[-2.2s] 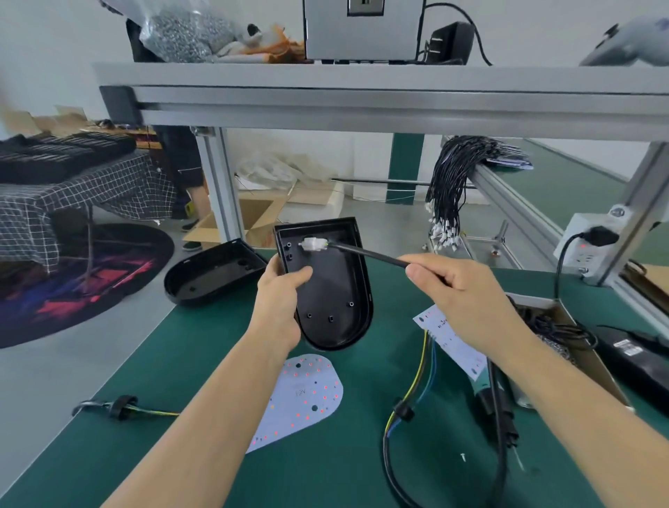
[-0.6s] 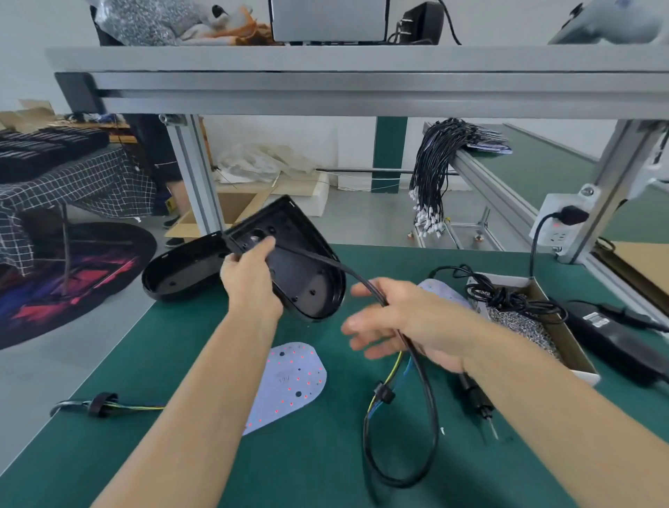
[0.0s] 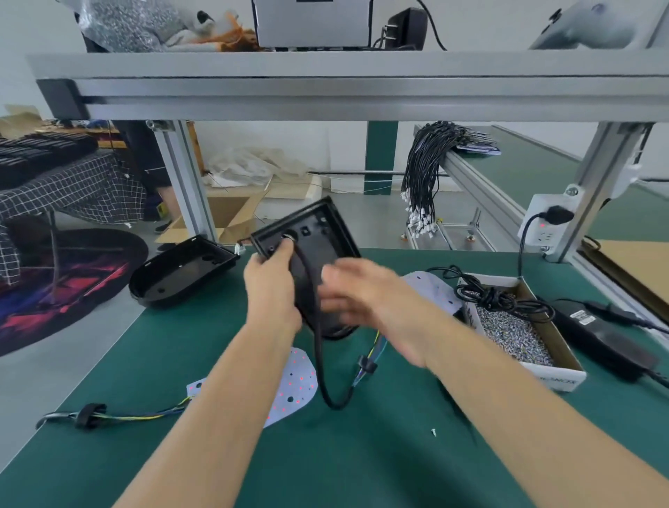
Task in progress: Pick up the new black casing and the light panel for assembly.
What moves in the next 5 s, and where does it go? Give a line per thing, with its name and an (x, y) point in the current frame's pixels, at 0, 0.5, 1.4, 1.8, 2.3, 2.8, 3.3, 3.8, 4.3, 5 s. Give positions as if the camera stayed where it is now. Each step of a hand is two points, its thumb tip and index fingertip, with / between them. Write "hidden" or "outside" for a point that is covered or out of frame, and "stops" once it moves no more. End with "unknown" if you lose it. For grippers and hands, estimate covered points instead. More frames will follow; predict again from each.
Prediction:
black plastic casing: (311, 262) (337, 320) (325, 292) (315, 283) (319, 295) (340, 295) (354, 285) (347, 297) (353, 307) (341, 260)
white LED light panel with cable: (432, 293) (434, 298) (427, 303) hidden hidden hidden hidden (450, 328) (449, 329) (429, 330)
left hand: (292, 238)/(293, 243) (330, 262)/(331, 263) (298, 261)/(300, 264) (278, 259)/(281, 255) (283, 263)/(286, 266) (317, 252)/(306, 265) (328, 256)/(321, 250) (334, 287)/(334, 253) (343, 297)/(345, 254) (331, 290)/(339, 258)
right hand: (310, 282)/(319, 267) (326, 262)/(338, 292) (376, 364)/(366, 335) (395, 284)/(397, 281) (437, 225)/(444, 230) (379, 240)/(383, 240) (402, 225)/(406, 223) (348, 279)/(356, 246) (345, 260)/(345, 258) (338, 280)/(329, 257)

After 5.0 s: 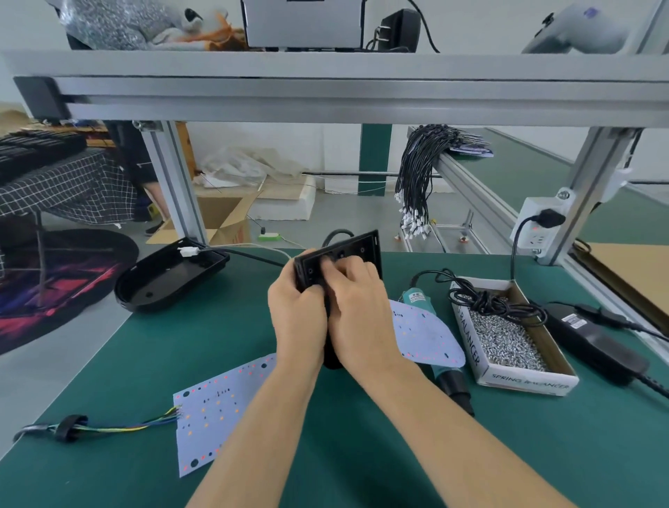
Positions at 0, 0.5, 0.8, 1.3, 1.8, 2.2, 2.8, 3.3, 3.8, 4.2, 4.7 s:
black plastic casing: (332, 264) (343, 298) (350, 309) (335, 298) (371, 303) (345, 335) (336, 333) (344, 348) (349, 338) (361, 346) (362, 347)
white LED light panel with cable: (421, 335) (439, 334) (443, 339) (404, 337) (399, 377) (392, 367) (381, 375) (356, 336) (349, 337) (361, 346) (362, 347)
left hand: (322, 295)/(331, 263) (337, 289)/(334, 251) (337, 270)/(333, 246) (322, 270)/(320, 251) (348, 277)/(360, 261) (343, 313)/(341, 297) (326, 290)/(328, 298) (299, 267)/(344, 290) (311, 274)/(330, 286) (341, 281)/(346, 289) (360, 301)/(349, 288)
right hand: (329, 285)/(320, 261) (350, 267)/(328, 256) (342, 265)/(338, 258) (350, 268)/(348, 252) (357, 238)/(340, 259) (380, 244)/(368, 270) (389, 343)/(398, 343) (395, 316)/(397, 328) (384, 313)/(394, 312) (388, 296)/(379, 299) (381, 293)/(383, 293)

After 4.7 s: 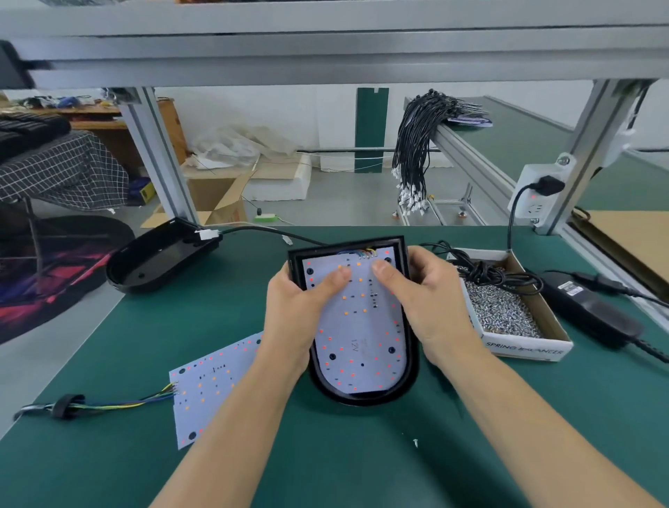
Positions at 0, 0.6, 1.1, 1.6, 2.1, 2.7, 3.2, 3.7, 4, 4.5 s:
black plastic casing: (355, 319) (347, 321) (365, 334) (362, 333) (366, 341) (366, 341) (372, 349) (350, 344) (350, 348) (355, 345)
white LED light panel with cable: (355, 319) (347, 320) (365, 334) (363, 335) (368, 343) (367, 342) (372, 351) (351, 355) (350, 358) (353, 353)
left hand: (352, 273)/(341, 261) (341, 284)/(341, 253) (359, 277)/(366, 266) (364, 298)/(367, 261) (368, 301)/(361, 287) (364, 297)/(367, 272) (374, 308)/(386, 262) (342, 315)/(369, 279) (344, 317)/(341, 261) (350, 322)/(335, 289)
right hand: (373, 264)/(375, 264) (417, 237)/(372, 260) (382, 234)/(370, 244) (367, 222)/(368, 227) (369, 244)/(367, 246) (362, 238)/(366, 261) (376, 233)/(379, 263) (376, 225)/(386, 252) (355, 245)/(323, 259) (377, 279)/(351, 281)

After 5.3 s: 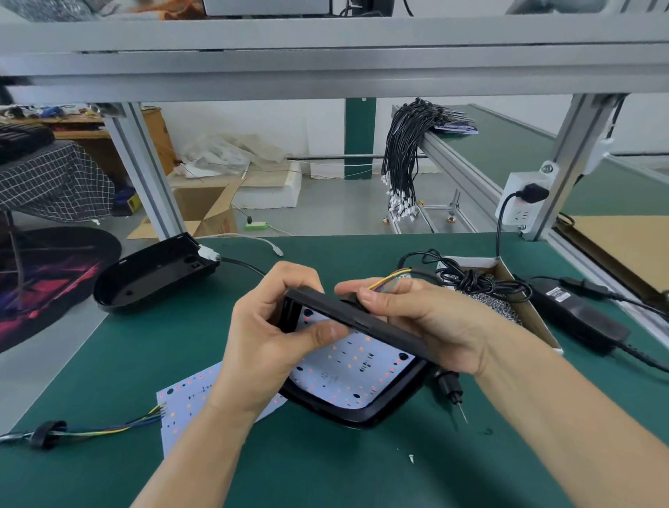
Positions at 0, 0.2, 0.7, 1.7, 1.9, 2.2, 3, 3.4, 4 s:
black plastic casing: (355, 358) (356, 360) (358, 358) (338, 353) (332, 352) (346, 356) (333, 354) (325, 341) (341, 358)
white LED light panel with cable: (350, 364) (350, 367) (353, 364) (338, 358) (333, 356) (344, 361) (332, 358) (325, 343) (342, 365)
left hand: (349, 327)/(320, 305) (352, 332)/(327, 308) (354, 331)/(336, 300) (345, 315)/(350, 290) (332, 315)/(338, 285) (343, 324)/(344, 285) (329, 321)/(310, 298) (326, 298)/(306, 278) (333, 313)/(320, 316)
right hand: (359, 300)/(336, 302) (355, 302)/(329, 306) (359, 304)/(334, 292) (358, 247)/(361, 271) (359, 259)/(358, 293) (346, 262)/(342, 298) (335, 295)/(336, 304) (327, 317)/(332, 276) (345, 305)/(339, 305)

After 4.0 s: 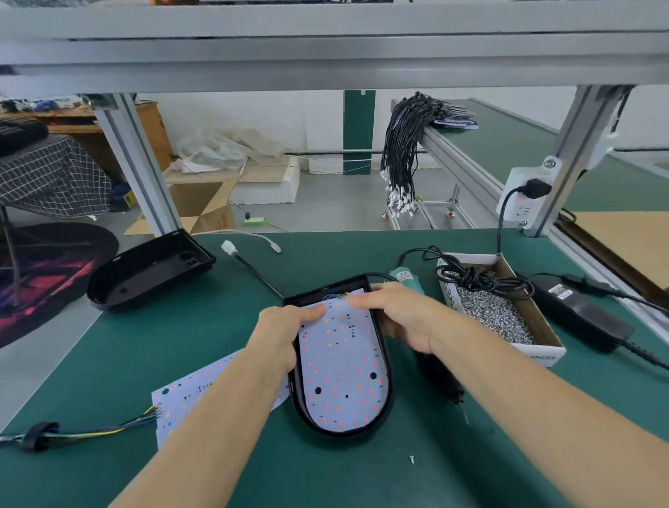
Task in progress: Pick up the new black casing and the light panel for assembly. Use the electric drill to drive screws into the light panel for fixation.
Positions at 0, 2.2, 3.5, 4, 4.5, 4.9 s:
black plastic casing: (340, 356) (302, 350) (333, 363) (335, 358) (341, 360) (347, 350)
white LED light panel with cable: (341, 363) hidden (335, 364) (336, 360) (348, 363) (379, 381)
teal electric screwdriver: (429, 351) (429, 351) (429, 351) (443, 311) (637, 217) outside
left hand: (331, 311)/(318, 314) (307, 313)/(307, 315) (318, 322)/(317, 313) (313, 316)/(304, 315) (320, 317)/(291, 298) (464, 284)/(468, 283)
right hand: (344, 303)/(338, 303) (306, 295)/(305, 295) (366, 298)/(369, 305) (416, 311)/(421, 314) (581, 226)/(605, 209) (637, 203)/outside

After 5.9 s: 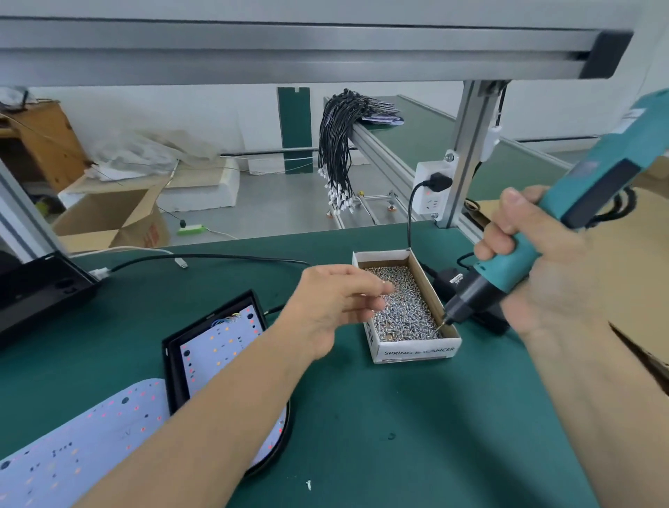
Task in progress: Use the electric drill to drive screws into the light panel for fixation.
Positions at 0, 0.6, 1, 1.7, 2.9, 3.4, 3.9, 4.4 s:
teal electric screwdriver: (570, 209) (459, 196) (408, 196) (404, 200) (401, 204) (395, 212) (374, 231) (368, 225)
small silver screw: (389, 290) (293, 305) (286, 313) (281, 309) (282, 308) (275, 316) (271, 311) (254, 320)
left hand: (385, 291)/(387, 290) (296, 320)/(301, 302) (284, 326)/(297, 313) (287, 323)/(297, 312) (281, 321)/(293, 307) (277, 330)/(287, 316) (268, 321)/(270, 300) (202, 320)/(156, 303)
right hand: (503, 197)/(533, 212) (420, 159)/(443, 189) (377, 159)/(402, 195) (364, 170)/(396, 193) (359, 179)/(393, 198) (356, 193)/(383, 213) (348, 204)/(374, 232) (331, 208)/(358, 233)

